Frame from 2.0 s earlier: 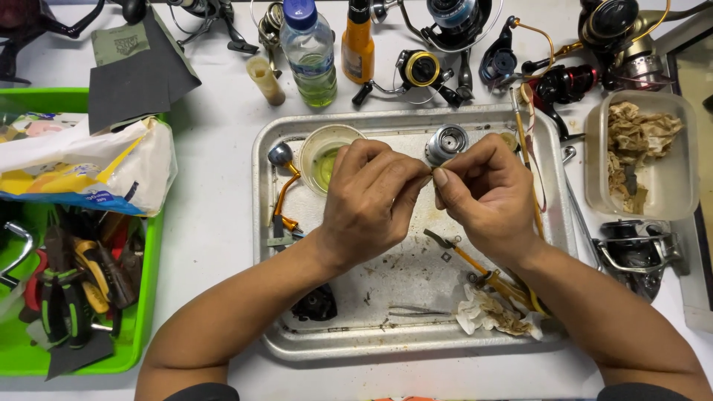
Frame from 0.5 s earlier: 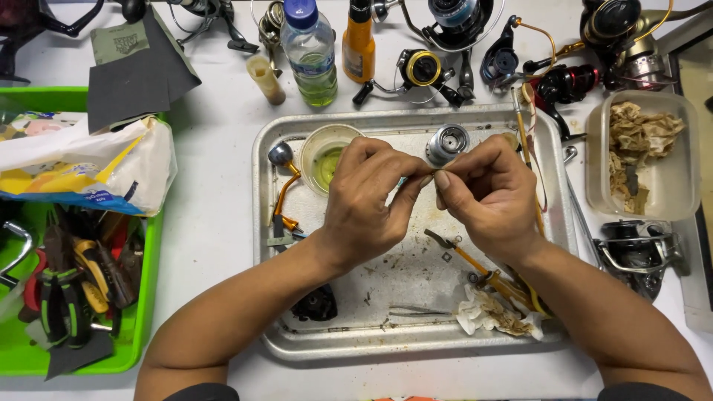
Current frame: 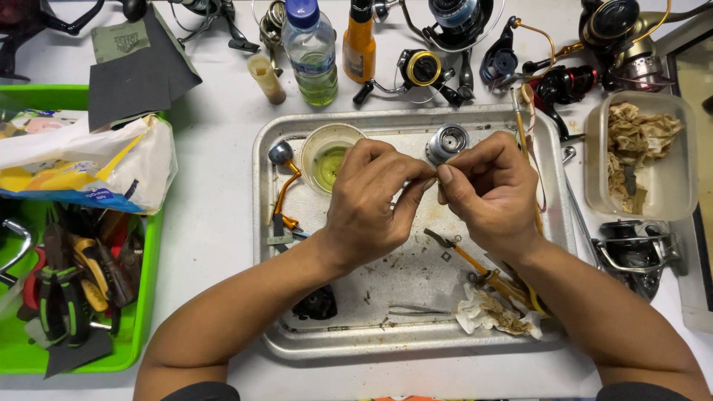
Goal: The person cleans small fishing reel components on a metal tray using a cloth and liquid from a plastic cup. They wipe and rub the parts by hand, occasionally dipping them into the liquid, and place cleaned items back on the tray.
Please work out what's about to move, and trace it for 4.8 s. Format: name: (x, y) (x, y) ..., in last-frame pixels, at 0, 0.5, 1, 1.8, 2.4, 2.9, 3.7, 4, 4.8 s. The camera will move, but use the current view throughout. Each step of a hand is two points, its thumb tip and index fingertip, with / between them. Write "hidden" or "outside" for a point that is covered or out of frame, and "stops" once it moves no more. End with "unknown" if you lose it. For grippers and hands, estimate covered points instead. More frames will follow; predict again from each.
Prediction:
thin metal pick with yellowish handle: (440, 167) (440, 167) hidden hidden (475, 178) (475, 176) hidden hidden (437, 178)
right hand: (445, 166)/(453, 162) (445, 167)/(454, 163) (441, 169)/(451, 166) (440, 167)/(449, 160) (433, 171)/(428, 190) (439, 167)/(430, 187) (437, 175)/(427, 191) (440, 173)/(431, 194) (439, 174)/(442, 195)

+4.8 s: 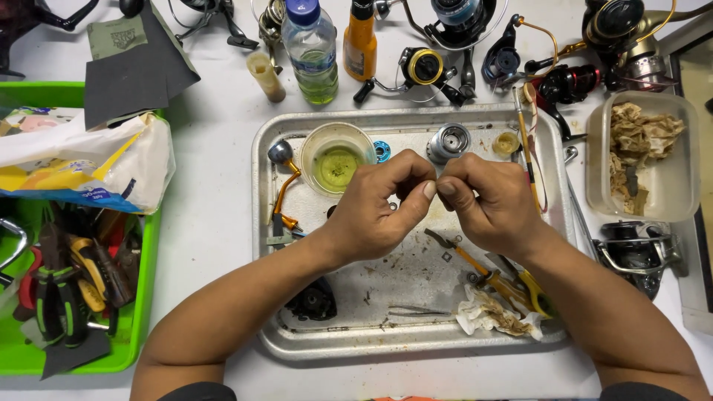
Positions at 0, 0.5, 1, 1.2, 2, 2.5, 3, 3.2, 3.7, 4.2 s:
thin metal pick with yellowish handle: (439, 178) (439, 178) (440, 177) (437, 173) (477, 177) stops
tiny metal reel part: (435, 180) (434, 186) (430, 175) (430, 178) (430, 174) stops
right hand: (441, 174)/(444, 196) (438, 172)/(442, 204) (446, 169)/(444, 199) (439, 168)/(440, 193) (435, 164)/(435, 188) stops

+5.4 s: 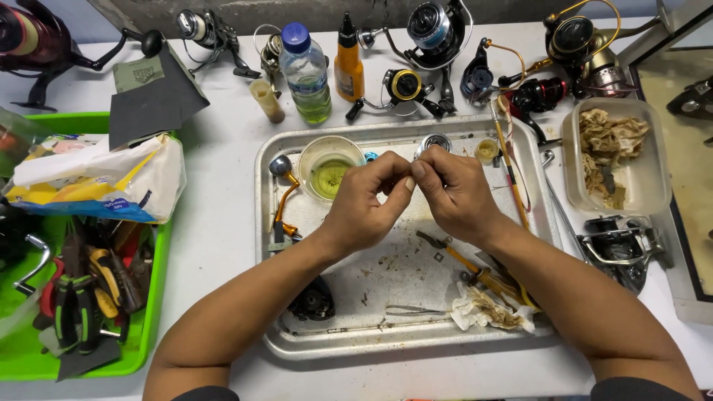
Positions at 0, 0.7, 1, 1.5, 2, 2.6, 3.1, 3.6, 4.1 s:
thin metal pick with yellowish handle: (459, 177) (456, 176) (457, 176) (456, 177) (419, 168) stops
left hand: (411, 181)/(416, 183) (404, 175)/(413, 181) (409, 179)/(419, 187) (406, 177)/(418, 187) (397, 168)/(407, 181) (410, 179)/(418, 192) (407, 177)/(416, 192) stops

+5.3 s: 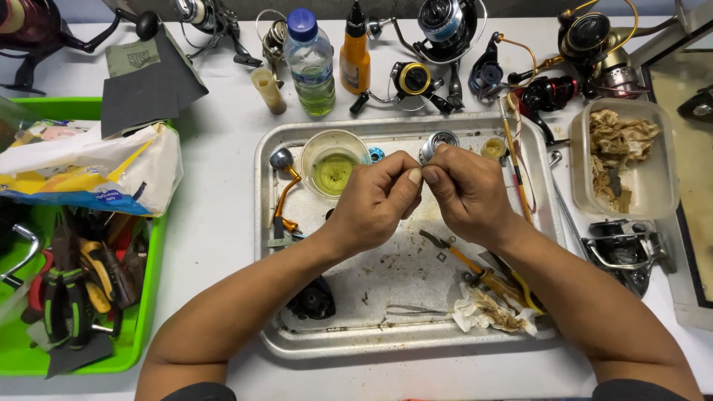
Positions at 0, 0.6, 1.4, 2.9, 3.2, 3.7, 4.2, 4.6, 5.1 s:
left hand: (416, 173)/(425, 194) (413, 169)/(423, 192) (413, 170)/(422, 198) (416, 171)/(427, 196) (414, 171)/(422, 193) (406, 167)/(419, 184) (418, 172)/(432, 181) (415, 176)/(430, 179) (412, 174)/(426, 179)
right hand: (427, 163)/(431, 184) (425, 165)/(429, 185) (423, 163)/(427, 185) (425, 171)/(430, 189) (425, 173)/(430, 190) (445, 160)/(441, 185) (435, 169)/(436, 200) (430, 168)/(431, 195) (441, 162)/(440, 189)

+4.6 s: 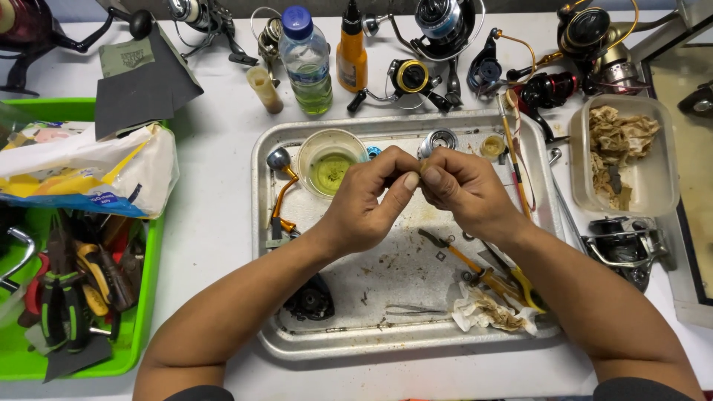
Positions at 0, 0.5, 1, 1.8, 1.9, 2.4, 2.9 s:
thin metal pick with yellowish handle: (426, 167) (432, 163) (425, 170) (429, 182) (428, 180) (427, 186) (435, 185)
tiny metal reel part: (419, 173) (418, 172) (420, 175) (422, 187) stops
left hand: (412, 175)/(428, 178) (409, 173)/(423, 178) (411, 176)/(426, 178) (413, 185)/(429, 183) stops
right hand: (428, 166)/(428, 194) (438, 160)/(438, 188) (425, 170)/(427, 193) (430, 180)/(437, 203) (427, 182)/(434, 203) (424, 186)/(434, 206) (434, 182)/(443, 202)

